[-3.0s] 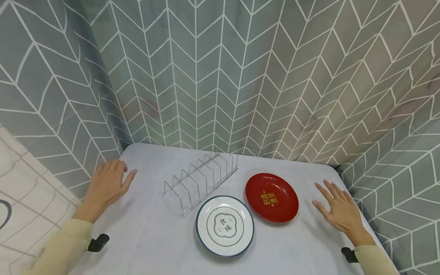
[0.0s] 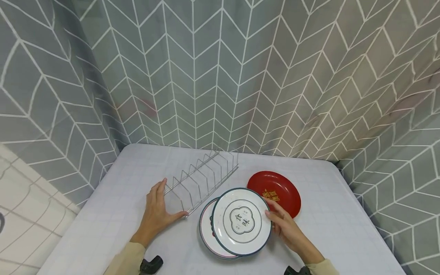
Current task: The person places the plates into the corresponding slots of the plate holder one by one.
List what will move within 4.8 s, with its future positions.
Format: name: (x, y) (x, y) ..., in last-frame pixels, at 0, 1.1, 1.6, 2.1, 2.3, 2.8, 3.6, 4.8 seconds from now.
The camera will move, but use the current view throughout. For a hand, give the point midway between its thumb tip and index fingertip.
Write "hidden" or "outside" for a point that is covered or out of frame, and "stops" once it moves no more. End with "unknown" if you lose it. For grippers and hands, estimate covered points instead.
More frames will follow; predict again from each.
white plate with blue rim and black flower outline: (241, 221) (249, 197) (238, 165) (222, 158) (218, 159) (210, 168) (200, 173) (195, 173)
right hand: (262, 207) (272, 189) (258, 154) (235, 146) (231, 148) (222, 154) (211, 164) (207, 165)

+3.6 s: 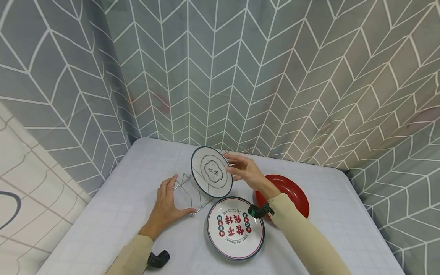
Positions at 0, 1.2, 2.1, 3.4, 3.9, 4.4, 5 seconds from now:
white plate with large red characters: (235, 228) (235, 228) (235, 228) (235, 228) (242, 228) (247, 227) (252, 224)
right hand: (223, 164) (219, 165) (246, 196) (260, 198) (249, 212) (252, 209) (259, 205)

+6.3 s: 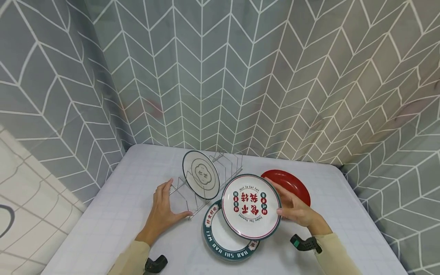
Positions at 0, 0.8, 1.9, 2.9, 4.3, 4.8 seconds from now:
white plate with large red characters: (252, 206) (243, 151) (218, 158) (216, 165) stops
right hand: (270, 196) (263, 142) (227, 149) (216, 161) (216, 162) (231, 169)

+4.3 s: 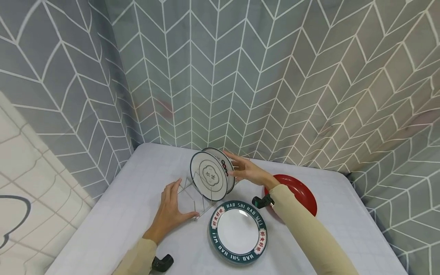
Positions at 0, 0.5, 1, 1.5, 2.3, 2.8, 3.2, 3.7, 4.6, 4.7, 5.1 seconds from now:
white plate with wide teal lettered rim: (238, 231) (238, 231) (238, 231) (239, 230) (244, 225) (249, 224) (249, 224) (249, 224) (259, 209) (261, 208) (268, 191)
right hand: (225, 164) (239, 172) (251, 211) (252, 218) (258, 209) (265, 207) (268, 210) (270, 214) (281, 204) (283, 203) (292, 189)

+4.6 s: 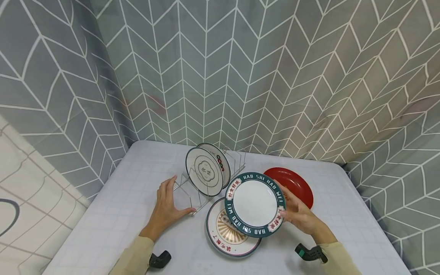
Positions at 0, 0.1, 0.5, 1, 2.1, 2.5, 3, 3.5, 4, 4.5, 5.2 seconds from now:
white plate with wide teal lettered rim: (255, 204) (256, 202) (264, 185) (263, 157) (235, 149) (232, 151) (228, 155) stops
right hand: (277, 198) (278, 197) (287, 183) (287, 154) (251, 143) (245, 146) (238, 151) (232, 157) (231, 157) (229, 156) (250, 198)

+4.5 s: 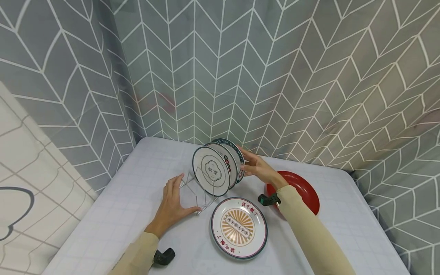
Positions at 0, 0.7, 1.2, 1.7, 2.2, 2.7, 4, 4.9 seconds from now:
white plate with orange sunburst: (239, 227) (239, 227) (239, 227) (239, 226) (245, 221) (248, 220) (265, 185) (273, 171)
right hand: (237, 157) (256, 200) (255, 212) (254, 213) (261, 206) (266, 204) (288, 179) (298, 167)

